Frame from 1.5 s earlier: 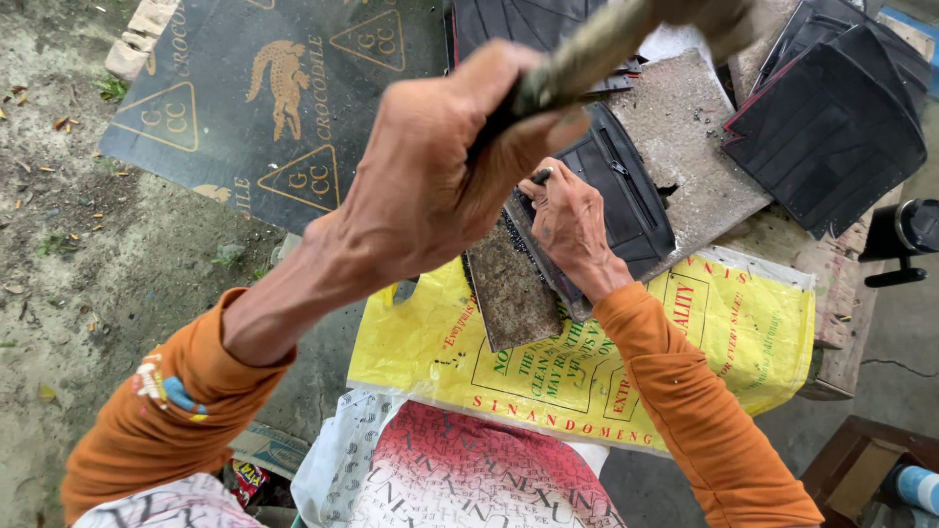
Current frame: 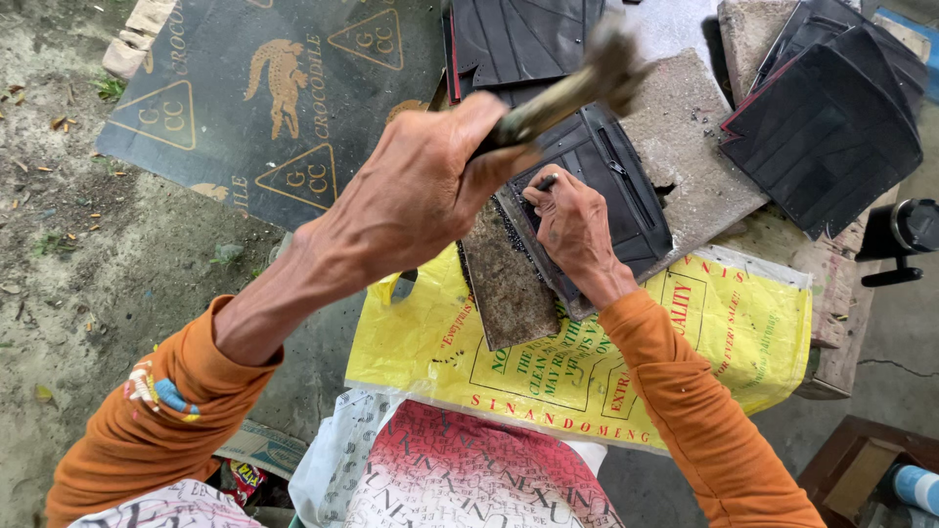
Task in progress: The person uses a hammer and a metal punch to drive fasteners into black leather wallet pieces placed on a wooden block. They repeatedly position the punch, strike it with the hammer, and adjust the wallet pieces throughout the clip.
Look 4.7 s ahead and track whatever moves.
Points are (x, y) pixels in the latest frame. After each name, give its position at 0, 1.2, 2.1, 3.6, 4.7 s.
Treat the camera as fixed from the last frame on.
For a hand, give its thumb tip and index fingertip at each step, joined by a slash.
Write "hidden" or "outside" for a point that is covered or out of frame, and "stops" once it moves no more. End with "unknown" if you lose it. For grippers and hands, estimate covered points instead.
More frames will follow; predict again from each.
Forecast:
ball-peen hammer: (521, 123) (474, 184) (483, 182) (471, 116) (480, 101)
metal punch: (544, 183) (550, 195) (556, 190) (600, 196) (581, 222)
black leather wallet piece with zipper: (600, 192) (600, 192) (600, 192) (566, 177) (575, 178)
left hand: (526, 158)/(495, 149) (471, 205)/(446, 198) (484, 206)/(447, 197) (506, 163)/(463, 150) (512, 147)/(483, 119)
right hand: (534, 183)/(542, 192) (547, 189)/(547, 197) (539, 194)/(545, 195) (597, 188)/(593, 195) (572, 214)/(568, 219)

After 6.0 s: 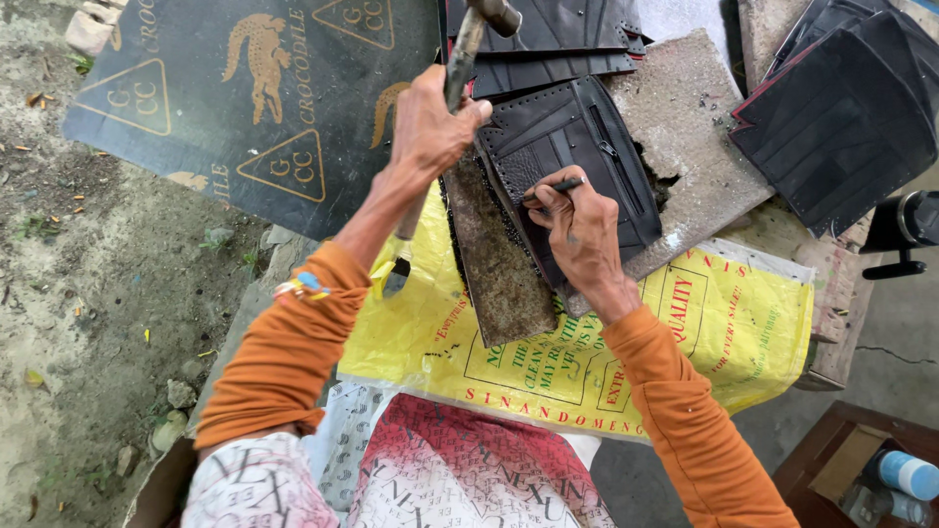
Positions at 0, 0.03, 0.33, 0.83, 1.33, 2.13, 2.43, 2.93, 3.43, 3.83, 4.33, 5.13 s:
ball-peen hammer: (459, 70) (455, 68) (418, 93) (519, 162) (536, 166) (475, 188) (444, 160) (473, 171) (514, 196) (467, 210) (475, 190) (506, 164)
metal punch: (550, 189) (550, 190) (550, 187) (547, 186) (548, 187) (556, 204) (551, 198) (554, 196) (547, 201) (568, 200) (561, 212) (556, 201)
left hand: (484, 104)/(461, 101) (481, 99)/(456, 102) (438, 113)/(402, 136) (527, 195)/(485, 189) (530, 190)/(492, 184) (474, 208)/(442, 212) (448, 186)/(409, 190) (478, 195)/(435, 192) (518, 217)/(480, 206) (464, 229)/(434, 219) (479, 209)/(442, 208) (513, 192)/(482, 181)
right hand: (542, 185)/(540, 193) (542, 185)/(540, 193) (538, 183)/(539, 192) (535, 186)/(539, 196) (536, 187)/(536, 189) (548, 199)/(545, 207) (545, 197)/(543, 206) (539, 196)/(544, 205) (540, 197)/(541, 204) (567, 189)/(561, 199) (551, 208)/(550, 217) (538, 199)/(546, 213)

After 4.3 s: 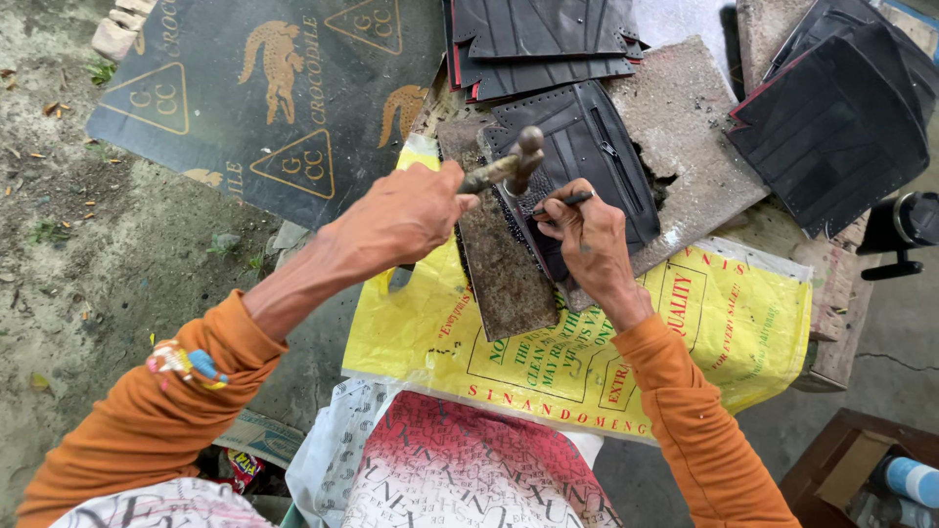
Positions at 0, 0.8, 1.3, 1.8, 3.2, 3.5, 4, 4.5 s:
ball-peen hammer: (475, 180) (505, 148) (507, 181) (483, 185) (476, 203) (482, 192) (490, 172) (542, 167)
left hand: (479, 199)/(444, 199) (511, 175)/(481, 166) (494, 209)/(462, 197) (476, 208)/(446, 201) (468, 223)/(439, 215) (475, 214)/(445, 209) (486, 197)/(448, 189) (539, 199)/(507, 186)

